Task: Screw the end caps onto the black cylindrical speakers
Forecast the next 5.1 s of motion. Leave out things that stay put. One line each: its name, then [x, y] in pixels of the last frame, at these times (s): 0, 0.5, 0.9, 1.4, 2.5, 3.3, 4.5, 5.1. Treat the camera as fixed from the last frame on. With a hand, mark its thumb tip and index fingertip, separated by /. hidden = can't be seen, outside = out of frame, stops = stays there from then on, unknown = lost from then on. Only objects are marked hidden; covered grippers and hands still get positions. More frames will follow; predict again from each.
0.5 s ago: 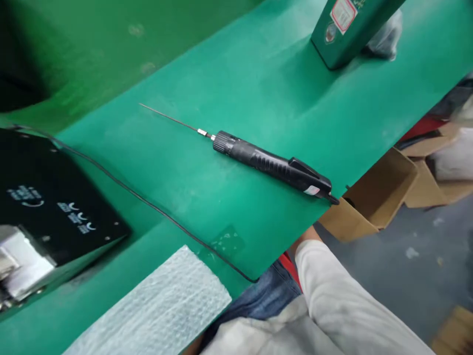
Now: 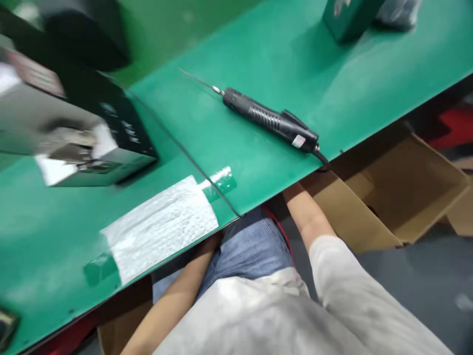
small round silver speaker driver: hidden hidden [337, 278] hidden hidden hidden [7, 182] outside
black electric screwdriver: [271, 120] [271, 120] [271, 120] [271, 120] [271, 120] [271, 120] [271, 120] [267, 129]

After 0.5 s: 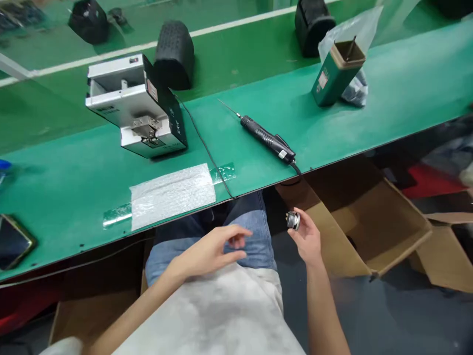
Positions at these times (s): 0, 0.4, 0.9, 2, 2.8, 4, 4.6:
small round silver speaker driver: hidden [282, 219] [119, 183] outside [88, 70] [94, 138] outside
left hand: [246, 253]/[251, 237] [285, 239]/[292, 208] [170, 187]/[182, 178] [67, 82]/[100, 110] [106, 86]/[98, 97] [96, 150]/[96, 137] [41, 142]/[25, 134]

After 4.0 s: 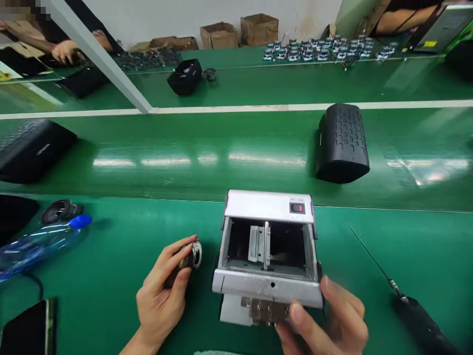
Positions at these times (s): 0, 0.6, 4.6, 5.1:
small round silver speaker driver: [192, 255] [126, 248] [124, 255] [124, 255]
black cylindrical speaker: [342, 143] [342, 143] outside outside
left hand: [185, 264]/[193, 248] [136, 239]/[127, 208] outside outside

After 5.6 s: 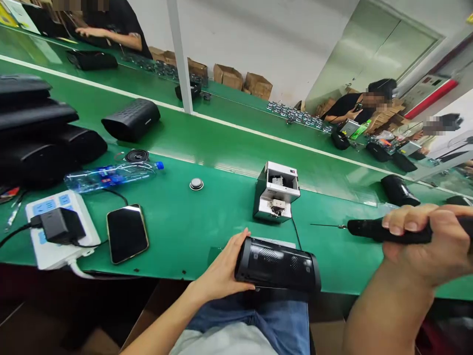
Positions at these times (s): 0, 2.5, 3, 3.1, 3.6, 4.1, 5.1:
black electric screwdriver: [414, 228] hidden hidden [278, 213] [352, 192] [343, 172] [331, 181]
black cylindrical speaker: [278, 266] [272, 262] [268, 259] [273, 267] [278, 266] stops
left hand: [251, 288]/[247, 229] [263, 301]/[257, 235] [262, 300]/[258, 237] [262, 301]/[255, 238] [257, 292]/[251, 234] stops

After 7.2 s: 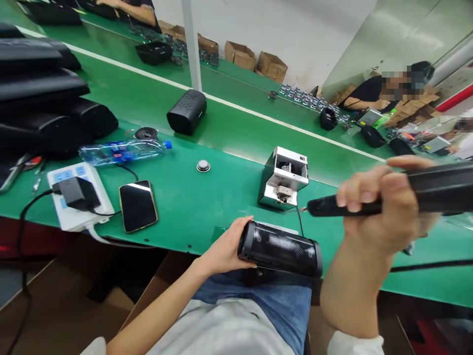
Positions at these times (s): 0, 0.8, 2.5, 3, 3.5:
black electric screwdriver: [395, 196] [365, 150] hidden hidden [357, 174]
black cylindrical speaker: [281, 250] [280, 248] [262, 241] [268, 241] [281, 250]
left hand: [256, 266]/[255, 217] [257, 267]/[255, 216] [257, 278]/[257, 220] [264, 270]/[262, 220] [259, 270]/[256, 217]
right hand: [377, 175]/[389, 165] [336, 139]/[340, 147] unknown

